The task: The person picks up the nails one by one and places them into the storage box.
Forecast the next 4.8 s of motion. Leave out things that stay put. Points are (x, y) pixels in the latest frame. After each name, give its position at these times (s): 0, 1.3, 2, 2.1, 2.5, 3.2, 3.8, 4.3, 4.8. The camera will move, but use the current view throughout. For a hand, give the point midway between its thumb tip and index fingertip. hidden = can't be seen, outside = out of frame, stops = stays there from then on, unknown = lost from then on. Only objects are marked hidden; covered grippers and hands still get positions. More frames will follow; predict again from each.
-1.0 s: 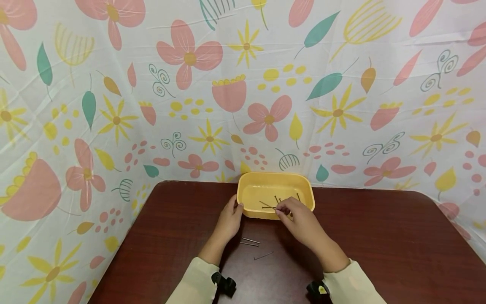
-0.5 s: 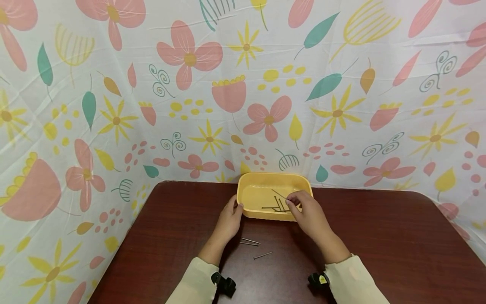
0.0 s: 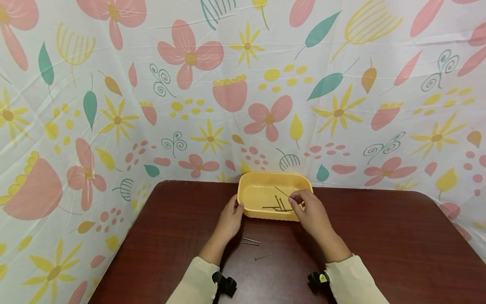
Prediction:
right hand: (298, 200) (292, 199) (278, 213) (276, 217) (266, 230) (262, 248) (264, 250) stops

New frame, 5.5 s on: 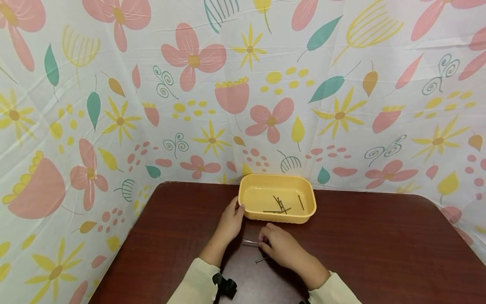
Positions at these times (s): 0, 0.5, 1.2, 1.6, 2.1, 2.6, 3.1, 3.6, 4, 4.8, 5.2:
thin metal nail: (251, 245) (255, 229) (266, 201) (269, 194) (247, 202) stops
right hand: (267, 244) (272, 232) (282, 208) (284, 199) (284, 193) (283, 194) (281, 200) (276, 215) (267, 230) (261, 242) (262, 243)

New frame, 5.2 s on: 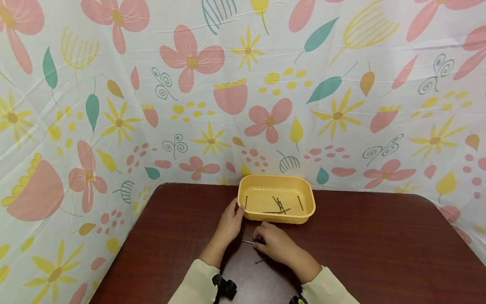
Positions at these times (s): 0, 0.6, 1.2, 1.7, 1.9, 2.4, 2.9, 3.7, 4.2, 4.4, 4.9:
thin metal nail: (249, 242) (249, 245) (250, 245) (250, 245) (250, 242) (255, 233) (267, 214) (292, 195) (294, 210) stops
right hand: (262, 244) (264, 245) (264, 246) (264, 245) (265, 242) (269, 234) (281, 219) (305, 201) (307, 193) (307, 192) (304, 195)

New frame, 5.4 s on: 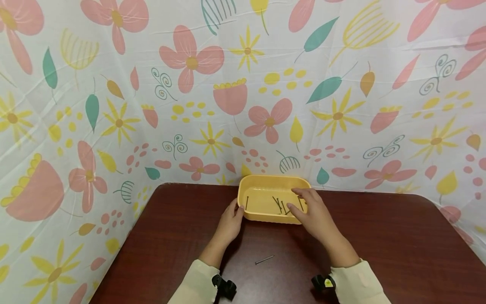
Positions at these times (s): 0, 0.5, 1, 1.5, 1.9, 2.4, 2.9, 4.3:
right hand: (298, 199) (284, 210) (275, 230) (268, 250) (269, 256) (271, 259) (271, 260) (271, 251)

